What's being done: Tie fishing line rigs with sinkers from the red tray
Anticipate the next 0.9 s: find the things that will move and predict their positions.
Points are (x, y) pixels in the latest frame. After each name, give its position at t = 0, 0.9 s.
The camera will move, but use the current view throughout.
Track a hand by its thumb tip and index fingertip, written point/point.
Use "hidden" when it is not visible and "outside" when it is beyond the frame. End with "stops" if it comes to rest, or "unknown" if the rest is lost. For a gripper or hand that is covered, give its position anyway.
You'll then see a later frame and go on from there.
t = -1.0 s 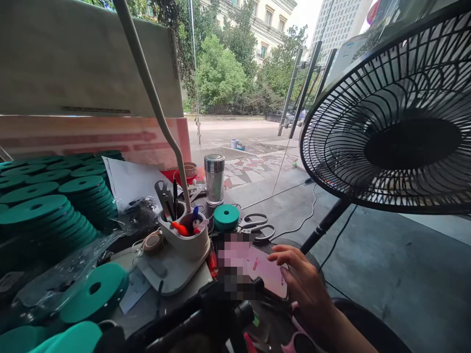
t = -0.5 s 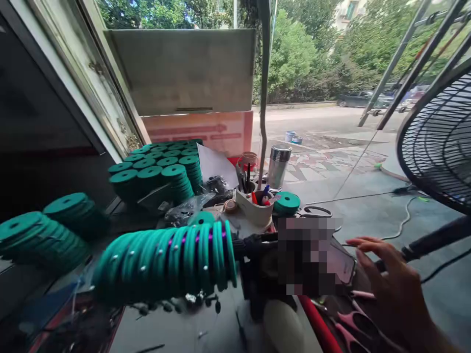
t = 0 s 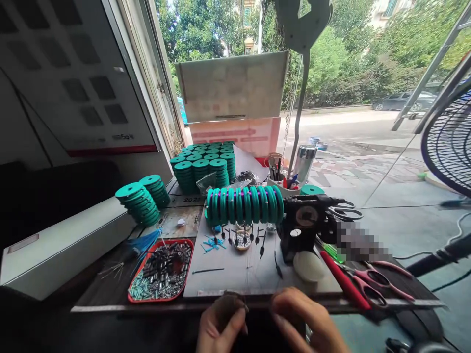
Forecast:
fishing line rig with black sinker: (261, 250) (261, 267)
left hand: (248, 315)/(245, 314) outside
right hand: (274, 314)/(274, 320) (245, 339)/(248, 341)

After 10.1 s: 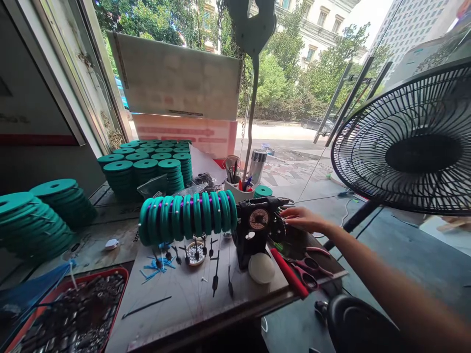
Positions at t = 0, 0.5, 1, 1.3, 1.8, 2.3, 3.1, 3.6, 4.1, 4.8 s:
right hand: (280, 220)/(280, 219) (274, 210)/(276, 213) outside outside outside outside outside outside outside outside

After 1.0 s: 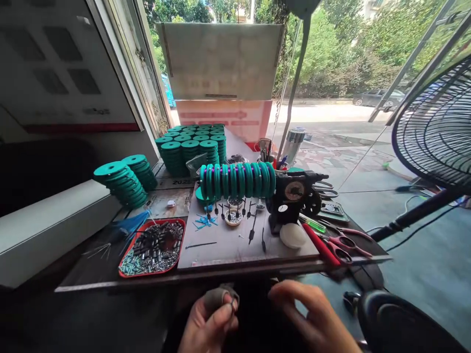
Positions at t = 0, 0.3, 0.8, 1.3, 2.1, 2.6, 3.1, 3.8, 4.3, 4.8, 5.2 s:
small metal ring-handled scissors: hidden (234, 302) hidden hidden (237, 308) (223, 308) hidden hidden hidden hidden hidden
right hand: (282, 300)/(275, 301) (256, 300)/(249, 296) (234, 299)/(238, 301) (233, 297)/(240, 306) (249, 298)/(248, 295) (235, 297)/(228, 289) (226, 292)/(226, 297) (228, 276)/(232, 282) (228, 297)/(227, 300) (232, 295)/(235, 303) (232, 297)/(234, 305)

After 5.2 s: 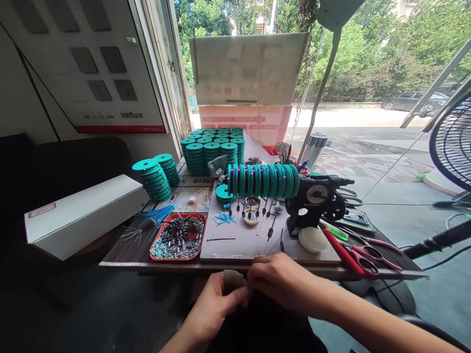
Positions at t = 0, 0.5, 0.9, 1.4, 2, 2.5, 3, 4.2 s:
left hand: (259, 287)/(247, 303) (254, 286)/(246, 299) (253, 286)/(248, 295) (240, 280)/(245, 287) (257, 294)/(255, 299) (261, 296)/(256, 297) (257, 289)/(255, 291) (246, 275)/(251, 278)
right hand: (252, 282)/(253, 291) (253, 282)/(255, 291) (254, 283)/(255, 290) (242, 264)/(243, 266) (262, 282)/(260, 286) (256, 303)/(258, 315) (245, 294)/(247, 297) (248, 255)/(247, 263)

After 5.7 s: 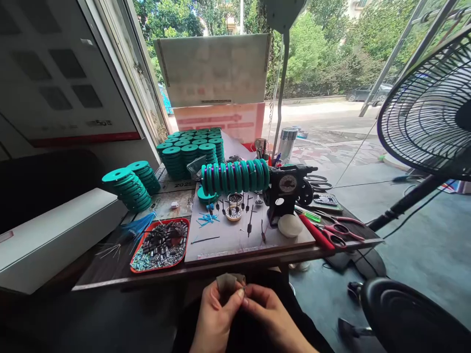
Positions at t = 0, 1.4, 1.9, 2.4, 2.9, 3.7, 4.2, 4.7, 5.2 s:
fishing line rig with black sinker: (249, 227) (253, 230) (255, 229) (255, 226) (259, 230) (260, 223) (262, 226) (253, 227) (257, 228)
small metal ring-handled scissors: (242, 284) (251, 293) (253, 292) hidden hidden hidden (266, 292) (268, 293) (270, 295)
left hand: (247, 289)/(242, 290) (258, 286)/(250, 293) (260, 287)/(250, 294) (250, 285)/(246, 299) (239, 276)/(245, 281) (241, 273)/(247, 280) (261, 293)/(260, 290) unknown
right hand: (242, 302)/(240, 305) (258, 294)/(260, 310) (261, 298)/(262, 308) (233, 280)/(238, 283) (232, 253)/(237, 262) (232, 247)/(231, 251) (283, 291)/(285, 300) (272, 310)/(268, 308) (271, 287)/(276, 297)

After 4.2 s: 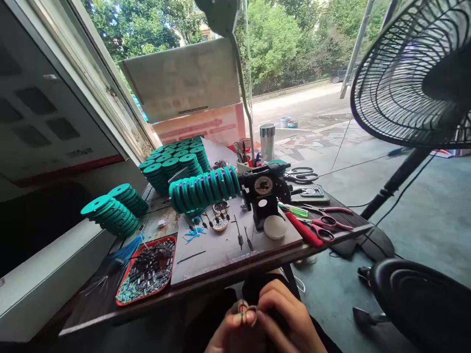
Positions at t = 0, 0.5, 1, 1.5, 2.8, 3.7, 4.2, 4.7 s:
fishing line rig with black sinker: (240, 239) (236, 238) (239, 239) (231, 241) (229, 244) (231, 245) (234, 246) (217, 245)
small metal ring-handled scissors: (247, 313) (250, 313) (254, 313) hidden (224, 318) (229, 322) (226, 317) hidden
right hand: (262, 311)/(264, 320) (257, 330)/(257, 326) (256, 303)/(266, 311) (212, 322)/(212, 324) (234, 337)/(232, 344) outside/(230, 340) outside (161, 287)/(166, 290)

